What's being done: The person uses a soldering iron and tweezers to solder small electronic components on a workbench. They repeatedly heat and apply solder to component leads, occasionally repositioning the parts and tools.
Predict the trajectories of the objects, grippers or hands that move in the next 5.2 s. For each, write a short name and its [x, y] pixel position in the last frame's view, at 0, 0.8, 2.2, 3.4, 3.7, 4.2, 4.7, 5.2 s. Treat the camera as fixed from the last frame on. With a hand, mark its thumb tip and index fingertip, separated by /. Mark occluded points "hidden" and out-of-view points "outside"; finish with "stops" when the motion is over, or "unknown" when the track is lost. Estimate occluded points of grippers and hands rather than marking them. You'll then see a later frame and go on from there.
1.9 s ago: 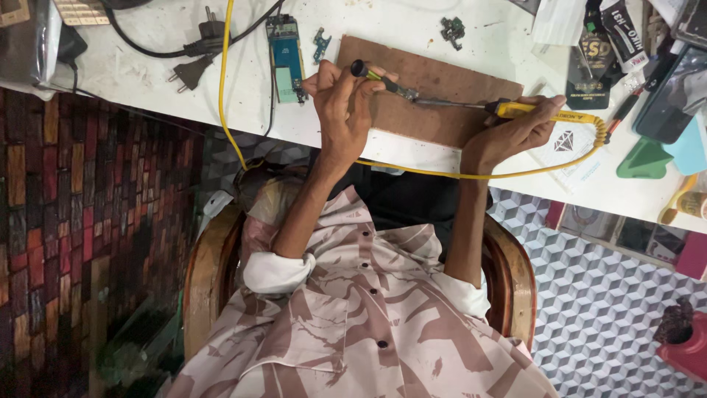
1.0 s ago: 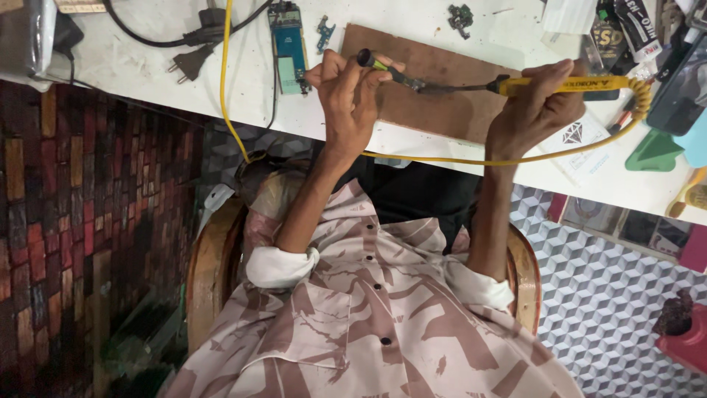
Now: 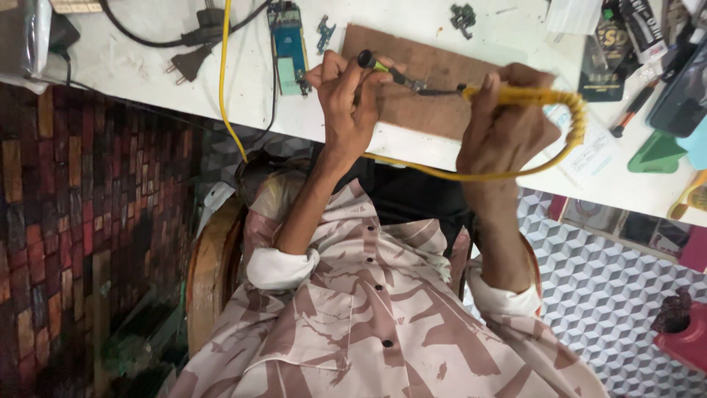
yellow soldering iron: [492, 95] [497, 94] [481, 106] [527, 107] [526, 117] [526, 109] stops
black and green precision screwdriver: [383, 69] [388, 67] [384, 67] [391, 59] [389, 61] [375, 53] [371, 48] [396, 62]
small circuit board piece: [418, 85] [418, 85] [418, 85] [418, 85] [418, 85] [418, 85] [418, 85] [432, 77]
left hand: [373, 73]/[388, 58] [382, 72]/[393, 63] [371, 79]/[387, 62] [387, 59]/[396, 57] [390, 58]/[395, 49] [372, 62]/[376, 64] [371, 56]/[370, 60] [396, 62]/[399, 58]
right hand: [494, 66]/[498, 70] [487, 79]/[501, 85] [465, 101]/[471, 98] [581, 101]/[545, 100] [574, 115]/[560, 106] [575, 110]/[543, 116] stops

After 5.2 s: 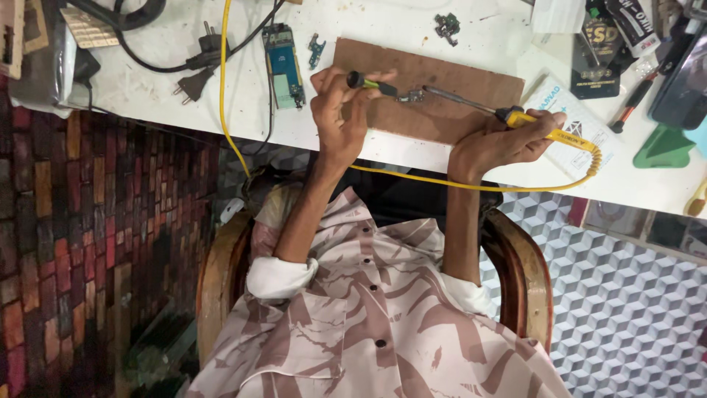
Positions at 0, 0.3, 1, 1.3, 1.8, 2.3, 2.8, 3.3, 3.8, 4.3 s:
yellow soldering iron: [514, 118] [520, 121] [523, 120] [524, 122] [527, 124] [529, 129] [526, 128] [526, 128] [530, 128] [525, 125]
black and green precision screwdriver: [373, 85] [385, 85] [360, 72] [357, 82] [371, 22] [402, 26] [415, 31] [401, 36] [378, 69] hidden
small circuit board piece: [413, 96] [413, 70] [403, 58] [411, 53] [411, 53] [411, 53] [413, 47] [407, 72] [401, 96] [401, 96]
left hand: [374, 85]/[376, 82] [372, 87]/[378, 87] [352, 79]/[361, 68] [355, 83]/[362, 78] [357, 25]/[368, 28] [410, 30]/[404, 1] [393, 41]/[397, 34] [389, 41]/[398, 14] [369, 97]/[389, 64] [382, 193]/[407, 186]

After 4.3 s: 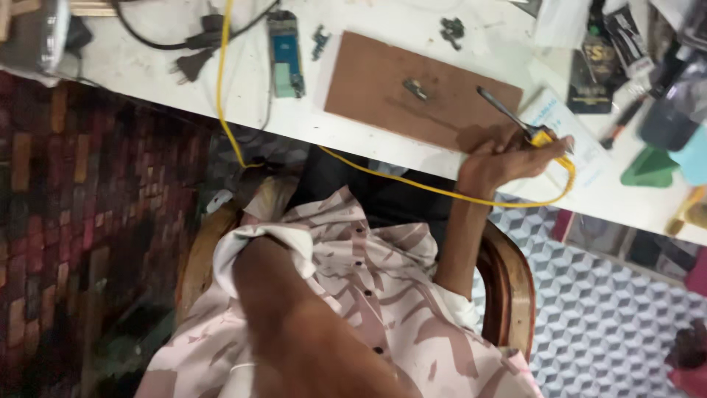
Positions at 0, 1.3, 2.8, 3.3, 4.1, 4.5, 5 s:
yellow soldering iron: [537, 137] [543, 106] [500, 4] [522, 17] [576, 32] [574, 101] [541, 116]
black and green precision screwdriver: hidden hidden [399, 123] [407, 110] [407, 77] [386, 44] [415, 31]
left hand: [400, 189]/[426, 183] [407, 319]/[445, 308] [374, 128]/[413, 79] [387, 113]/[412, 90] [391, 86]/[403, 91] [368, 16]/[384, 30] [404, 24]/[426, 33]
right hand: [575, 141]/[542, 136] [576, 104]/[551, 93] [504, 10]/outside [493, 48]/[498, 6] [559, 26]/[536, 24] [612, 113]/[565, 109] [591, 112]/[558, 110]

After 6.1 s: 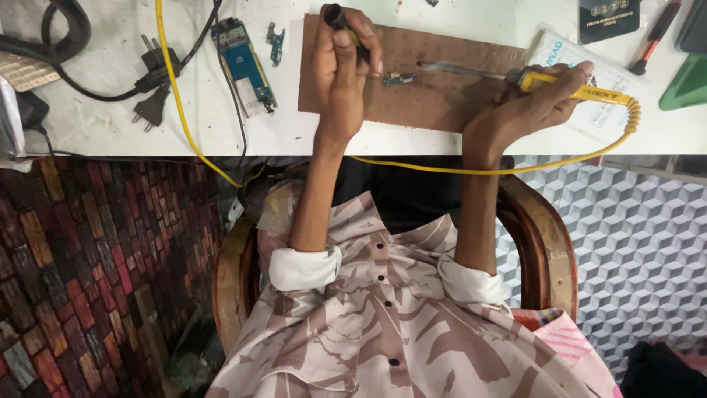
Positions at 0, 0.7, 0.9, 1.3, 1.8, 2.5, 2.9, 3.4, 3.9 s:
yellow soldering iron: [532, 81] [528, 75] [528, 80] [531, 91] [531, 94] [524, 99] [522, 99] [524, 95] [508, 98]
black and green precision screwdriver: [353, 39] [362, 39] [365, 37] [365, 39] [372, 54] [363, 48] [362, 41] [341, 42] [354, 49]
left hand: [342, 41]/[370, 37] [349, 40]/[379, 36] [353, 36]/[380, 35] [350, 37]/[373, 43] [362, 45]/[387, 40] [351, 44]/[374, 41] [349, 38]/[370, 37] [327, 37]/[350, 33] [342, 45]/[368, 44]
right hand: [591, 77]/[551, 75] [584, 74]/[541, 74] [580, 81]/[543, 78] [581, 89]/[551, 89] [584, 97]/[549, 94] [577, 98]/[542, 97] [576, 99]/[541, 98] [575, 94]/[538, 96] [563, 91]/[524, 98]

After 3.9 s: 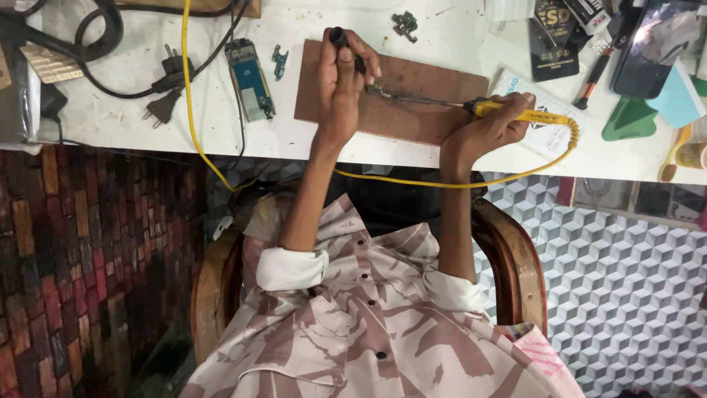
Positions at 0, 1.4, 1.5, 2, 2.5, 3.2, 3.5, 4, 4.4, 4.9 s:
yellow soldering iron: [486, 108] [485, 98] [486, 99] [484, 100] [480, 100] [475, 82] [462, 77] [458, 76] [443, 88] [437, 84]
black and green precision screwdriver: [352, 55] [344, 58] [344, 58] [348, 55] [345, 60] [352, 59] [351, 64] [351, 66] [351, 61] [357, 69]
left hand: [343, 50]/[365, 53] [338, 58]/[361, 59] [338, 56]/[361, 58] [344, 58]/[365, 62] [341, 59]/[361, 65] [349, 58]/[364, 68] [347, 61]/[364, 72] [347, 62]/[364, 74] [349, 60]/[366, 70] [355, 60]/[373, 67]
right hand: [532, 102]/[500, 110] [529, 90]/[501, 96] [528, 91]/[502, 97] [529, 90]/[498, 101] [522, 90]/[493, 103] [498, 55]/[481, 74] [462, 49]/[459, 82] [448, 70]/[453, 72] [432, 92]/[434, 86] [416, 82]/[443, 79]

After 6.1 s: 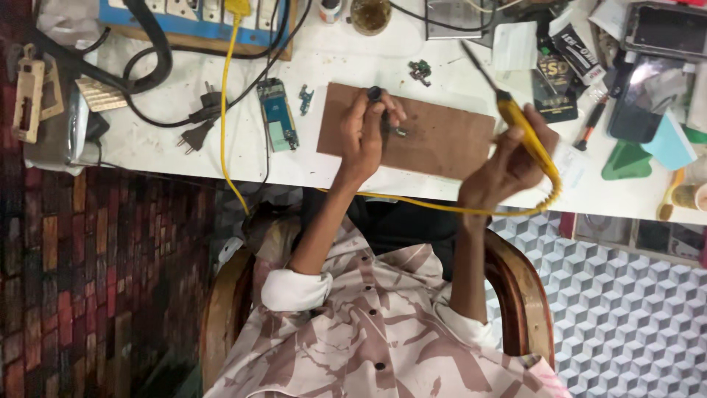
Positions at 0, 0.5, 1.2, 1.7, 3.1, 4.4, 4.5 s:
yellow soldering iron: [513, 114] [451, 45] [447, 54] [446, 50] [429, 53] [438, 57] [437, 50]
black and green precision screwdriver: [381, 108] [391, 122] [381, 124] [367, 119] [376, 124] [387, 130] [387, 124]
left hand: [380, 102]/[391, 110] [384, 113]/[399, 112] [373, 117]/[385, 112] [360, 119]/[368, 114] [372, 116]/[384, 106] [385, 126]/[392, 121] [387, 127]/[393, 120]
right hand: [520, 127]/[528, 110] [451, 60]/[449, 37] [450, 61]/[450, 41] [450, 63]/[446, 42] [437, 69]/[429, 44] [440, 67]/[437, 42] [440, 66]/[437, 43]

